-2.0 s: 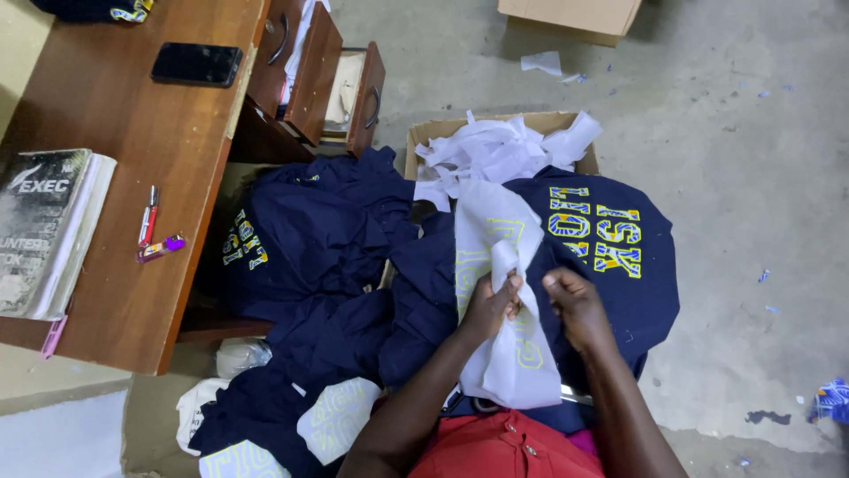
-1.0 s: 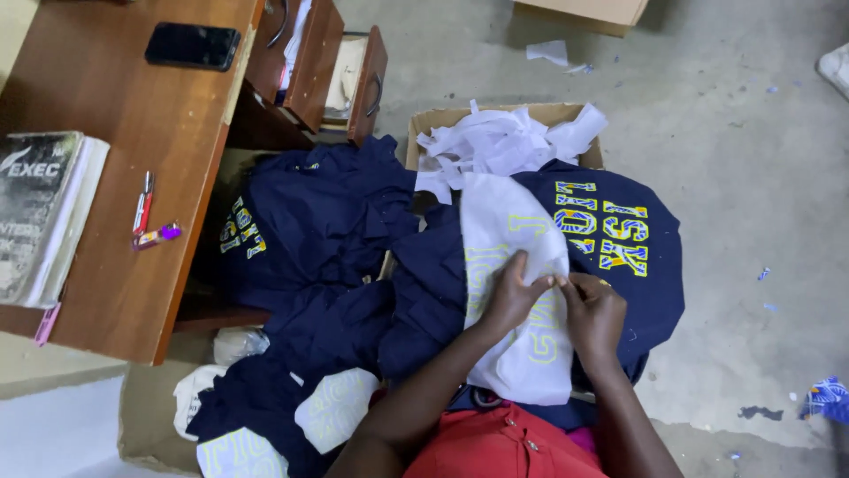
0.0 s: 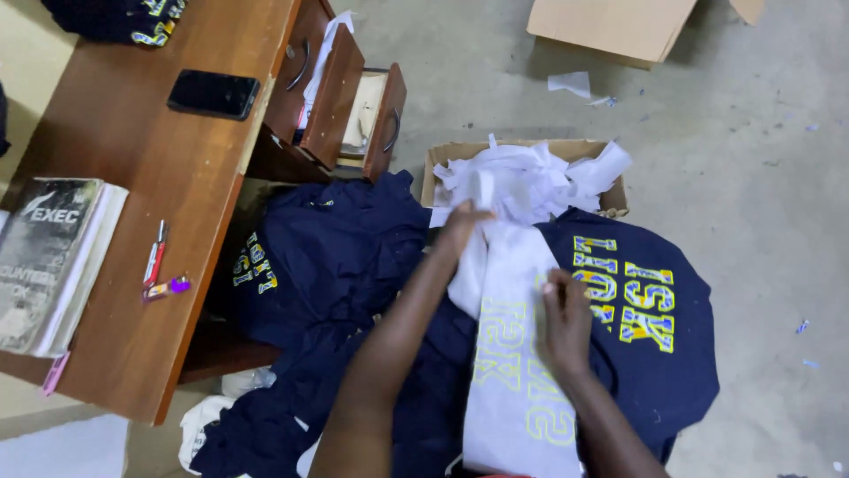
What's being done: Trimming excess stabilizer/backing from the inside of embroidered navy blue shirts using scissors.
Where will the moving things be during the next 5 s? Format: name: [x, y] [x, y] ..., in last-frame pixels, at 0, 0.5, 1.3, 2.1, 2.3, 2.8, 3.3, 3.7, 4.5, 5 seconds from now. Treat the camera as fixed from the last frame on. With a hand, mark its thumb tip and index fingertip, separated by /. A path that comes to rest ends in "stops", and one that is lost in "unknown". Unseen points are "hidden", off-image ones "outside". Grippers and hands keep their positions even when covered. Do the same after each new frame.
navy shirt with white embroidery backing: [484, 345] [499, 329] [481, 364] [521, 337] [525, 347] [514, 343] [509, 340] [510, 339] [522, 316] [522, 314]
narrow white backing strip: [478, 206] [514, 211] hidden hidden hidden hidden hidden hidden hidden hidden
left hand: [500, 220]/[491, 208] [496, 187]/[493, 211] [424, 310]/[428, 273] [512, 430]/[514, 375] [543, 477]/[548, 406] [530, 357]/[531, 322] [497, 367]/[500, 363] [485, 310]/[469, 316] [548, 344]/[535, 317] [534, 376]/[524, 378]
right hand: [547, 289]/[555, 272] [543, 299]/[549, 289] [593, 387]/[586, 381] [529, 368]/[553, 335] [560, 357]/[572, 333] [577, 398]/[583, 374] [553, 421]/[539, 395] [538, 389]/[543, 402] [639, 341]/[629, 324] [635, 345]/[617, 374]

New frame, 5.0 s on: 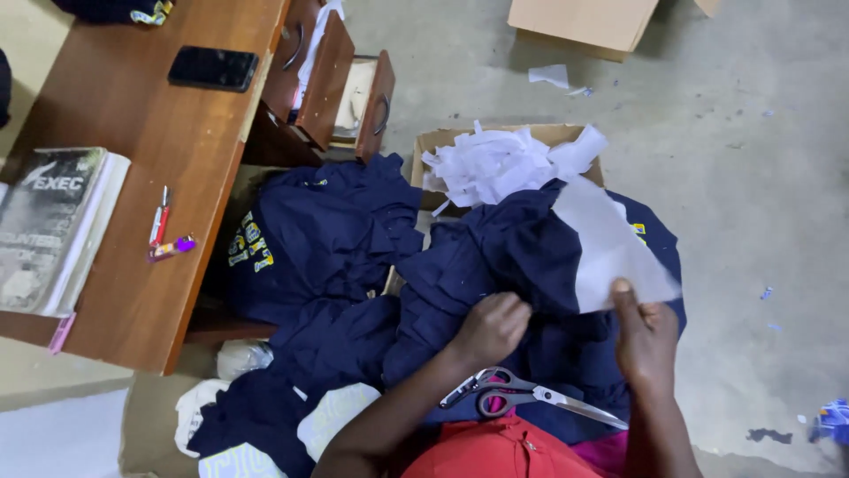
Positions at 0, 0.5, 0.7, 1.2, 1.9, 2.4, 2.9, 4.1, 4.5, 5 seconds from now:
navy shirt with white embroidery backing: [517, 259] [521, 260] [518, 255] [514, 269] [523, 254] [514, 266] [509, 265] [490, 273] stops
large scissors: [541, 394] [541, 394] [541, 394] [541, 394] [541, 394] [538, 384] [520, 379] [520, 337] [513, 340] [509, 326]
black and silver thread snips: [464, 388] [478, 367] [487, 357] [353, 323] [141, 300] stops
left hand: [531, 316]/[521, 319] [462, 395]/[471, 384] [488, 388]/[484, 379] [380, 340]/[370, 331] [438, 339]/[439, 339] [504, 390]/[501, 384] [497, 421]/[482, 419] [518, 374]/[507, 367] [512, 382]/[499, 371] [518, 378]/[502, 371]
right hand: [621, 276]/[606, 307] [633, 272]/[607, 255] [636, 273]/[608, 257] [639, 287]/[629, 295] [621, 274]/[605, 278] [604, 286]/[608, 304] [615, 272]/[602, 284] [584, 302]/[570, 285] [581, 307]/[565, 306] [570, 323]/[552, 348]

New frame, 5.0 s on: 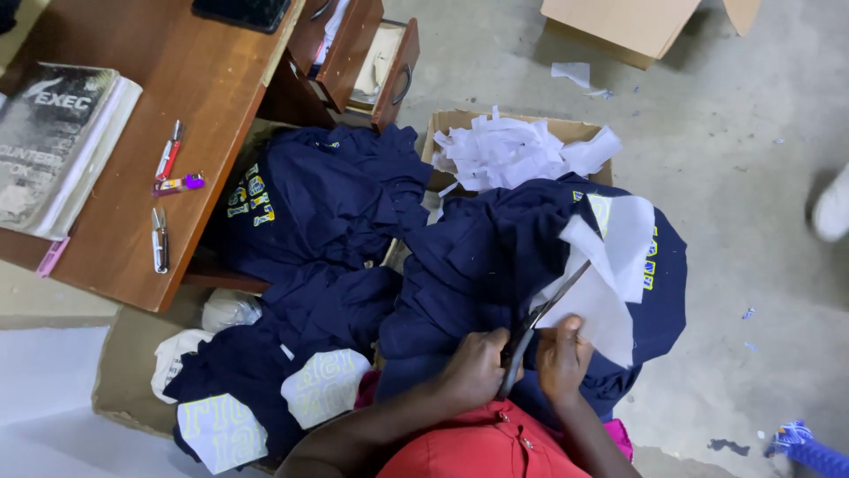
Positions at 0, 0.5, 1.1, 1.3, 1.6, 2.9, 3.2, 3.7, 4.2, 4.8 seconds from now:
navy shirt with white embroidery backing: [497, 266] [492, 258] [504, 248] [504, 249] [503, 256] [494, 263] [494, 257] [507, 261] [489, 264] [488, 265]
large scissors: [533, 319] [522, 308] [510, 318] [506, 316] [510, 316] [497, 227] [491, 202] [485, 198] [501, 334] [486, 357]
white backing offcuts: [594, 308] [564, 299] [560, 319] [559, 326] [555, 329] [541, 343] [546, 351] [658, 313] [587, 359] [563, 359]
left hand: [519, 372]/[504, 363] [511, 357]/[497, 352] [480, 353]/[474, 346] [475, 351]/[465, 343] [471, 352]/[464, 345] [528, 268]/[514, 250] [505, 248]/[508, 222] [502, 244]/[493, 236] [484, 383]/[485, 377] [450, 401]/[440, 395]
right hand: [577, 324]/[554, 346] [538, 329]/[533, 316] [570, 314]/[570, 304] [567, 319]/[563, 316] [558, 330]/[554, 332] [552, 326]/[566, 316] [540, 341]/[556, 357] [583, 328]/[581, 318] [600, 280]/[589, 283] [601, 288]/[587, 271]

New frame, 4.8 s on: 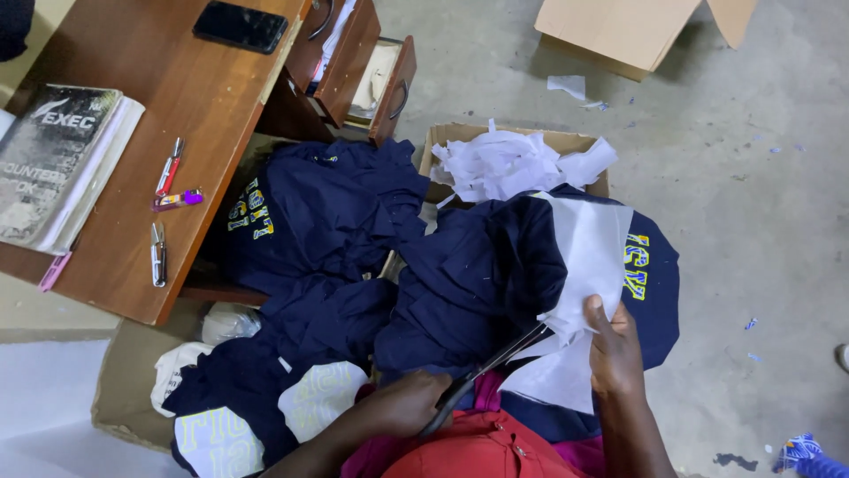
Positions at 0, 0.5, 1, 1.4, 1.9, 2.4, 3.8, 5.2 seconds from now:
navy shirt with white embroidery backing: [484, 279] [481, 276] [482, 271] [484, 272] [489, 275] [489, 276] [506, 271] [473, 274]
large scissors: [484, 370] [490, 352] [498, 344] [506, 347] [512, 328] [515, 319] [529, 334] [502, 295]
white backing offcuts: [560, 372] [520, 386] [518, 372] [540, 356] [542, 362] [547, 355] [578, 345] [573, 374]
left hand: [449, 415]/[439, 410] [454, 393]/[451, 386] [482, 392]/[470, 387] [497, 396]/[486, 392] [487, 363]/[479, 350] [484, 358]/[475, 349] [502, 372]/[491, 361] [505, 338]/[495, 324]
right hand: [595, 300]/[581, 284] [552, 331]/[541, 338] [528, 355]/[518, 353] [529, 360]/[524, 339] [538, 357]/[519, 337] [542, 354]/[523, 335] [612, 301]/[600, 291] [585, 331]/[577, 334]

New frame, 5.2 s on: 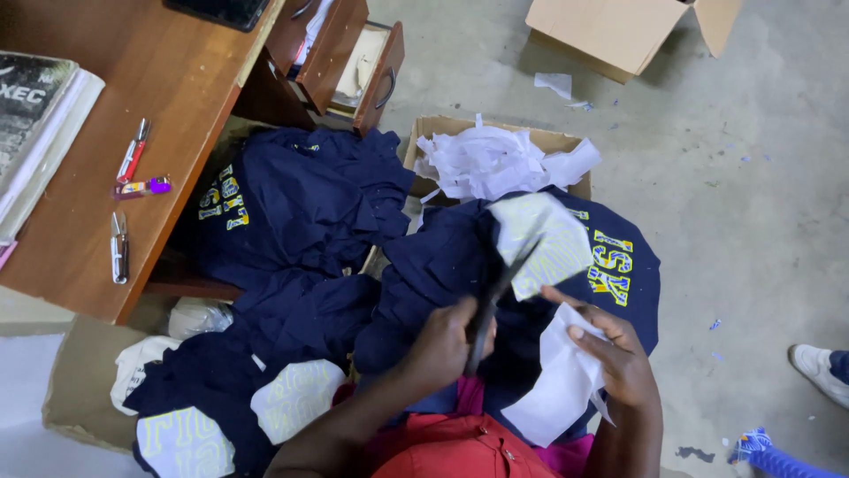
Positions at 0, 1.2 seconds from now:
large scissors: [494, 295] [294, 305]
white backing offcuts: [560, 378] [553, 206]
left hand: [494, 339]/[484, 325] [295, 350]/[290, 358]
right hand: [575, 336]/[566, 338] [589, 192]/[587, 189]

